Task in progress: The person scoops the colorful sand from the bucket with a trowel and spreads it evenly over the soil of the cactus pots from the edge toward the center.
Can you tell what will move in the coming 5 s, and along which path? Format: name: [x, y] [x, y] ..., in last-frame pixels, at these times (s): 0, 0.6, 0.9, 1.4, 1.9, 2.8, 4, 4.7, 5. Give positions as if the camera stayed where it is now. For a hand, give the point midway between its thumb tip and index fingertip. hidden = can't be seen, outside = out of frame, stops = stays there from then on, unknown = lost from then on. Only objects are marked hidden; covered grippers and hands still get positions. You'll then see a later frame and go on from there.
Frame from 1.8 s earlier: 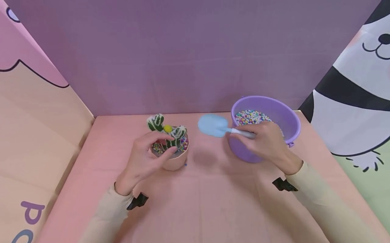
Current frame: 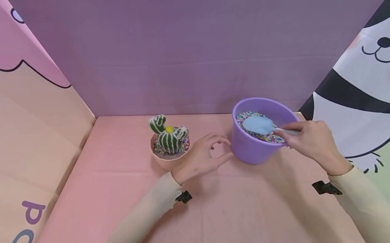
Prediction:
light blue plastic trowel: [265, 126] [278, 128] [279, 124] [263, 120] [262, 128] [273, 124] [274, 123] [264, 127] [260, 127]
left hand: [237, 149] [248, 132] [249, 130] [249, 131] [250, 131] [250, 130] [249, 129] [243, 130] [240, 130]
right hand: [282, 131] [293, 129] [295, 124] [276, 123] [275, 128] [293, 127] [296, 128] [285, 131] [281, 131]

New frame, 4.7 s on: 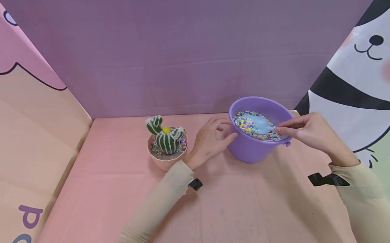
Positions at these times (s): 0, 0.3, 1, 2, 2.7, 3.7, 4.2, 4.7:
light blue plastic trowel: [261, 126] [257, 126] [247, 128] [236, 135] [228, 138] [213, 144] [204, 144] [199, 143]
left hand: [239, 129] [237, 129] [230, 133] [216, 144] [199, 148] [172, 146] [158, 144] [161, 144]
right hand: [281, 129] [277, 130] [269, 130] [258, 137] [249, 140] [234, 145] [224, 144] [217, 142]

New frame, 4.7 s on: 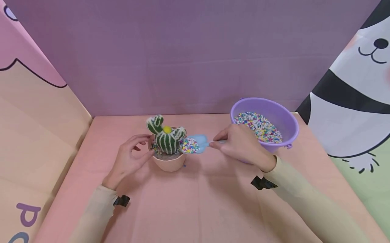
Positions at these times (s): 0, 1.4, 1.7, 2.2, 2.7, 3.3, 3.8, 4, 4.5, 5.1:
light blue plastic trowel: [200, 144] [197, 142] [197, 141] [196, 140] [196, 139] [197, 141] [198, 142] [198, 142] [202, 145] [212, 133]
left hand: [161, 144] [165, 153] [166, 157] [165, 155] [165, 158] [163, 156] [164, 156] [163, 156] [163, 159] [163, 149]
right hand: [218, 143] [216, 140] [216, 139] [214, 138] [214, 138] [215, 140] [217, 140] [217, 139] [221, 146] [230, 137]

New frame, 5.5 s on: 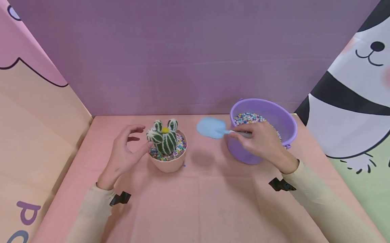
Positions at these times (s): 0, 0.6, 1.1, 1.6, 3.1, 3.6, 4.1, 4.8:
light blue plastic trowel: [218, 130] [227, 125] [235, 121] [244, 117] [265, 117] [266, 119] [256, 125] [263, 125]
left hand: [157, 135] [163, 131] [175, 137] [205, 150] [238, 127] [242, 126] stops
right hand: [236, 133] [245, 130] [252, 127] [261, 123] [279, 121] [278, 122] [270, 127] [280, 130]

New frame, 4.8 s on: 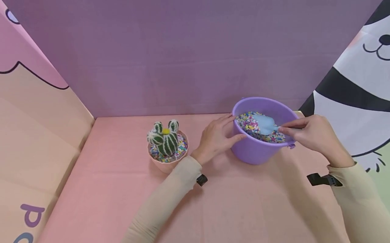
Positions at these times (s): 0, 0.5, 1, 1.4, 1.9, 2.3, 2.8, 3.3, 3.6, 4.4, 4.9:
light blue plastic trowel: [266, 124] [273, 122] [274, 123] [273, 123] [272, 123] [266, 125] [259, 126] [247, 129] [238, 131] [224, 134] [219, 136]
left hand: [246, 126] [246, 126] [246, 126] [246, 126] [244, 125] [240, 124] [234, 122] [225, 119] [216, 118] [201, 121] [196, 121]
right hand: [284, 129] [292, 128] [295, 128] [294, 129] [293, 129] [287, 130] [280, 132] [268, 134] [259, 135] [245, 137] [239, 139]

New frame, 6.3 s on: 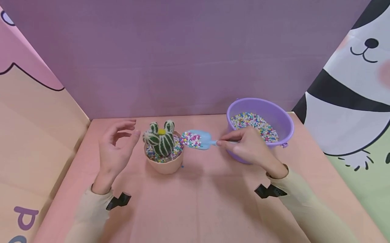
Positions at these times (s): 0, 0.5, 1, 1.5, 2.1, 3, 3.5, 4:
light blue plastic trowel: [203, 140] [197, 144] [195, 145] [191, 143] [189, 143] [188, 145] [188, 145] [190, 141]
left hand: [146, 128] [153, 141] [158, 152] [158, 156] stops
right hand: [225, 142] [217, 144] [212, 144] [208, 141] stops

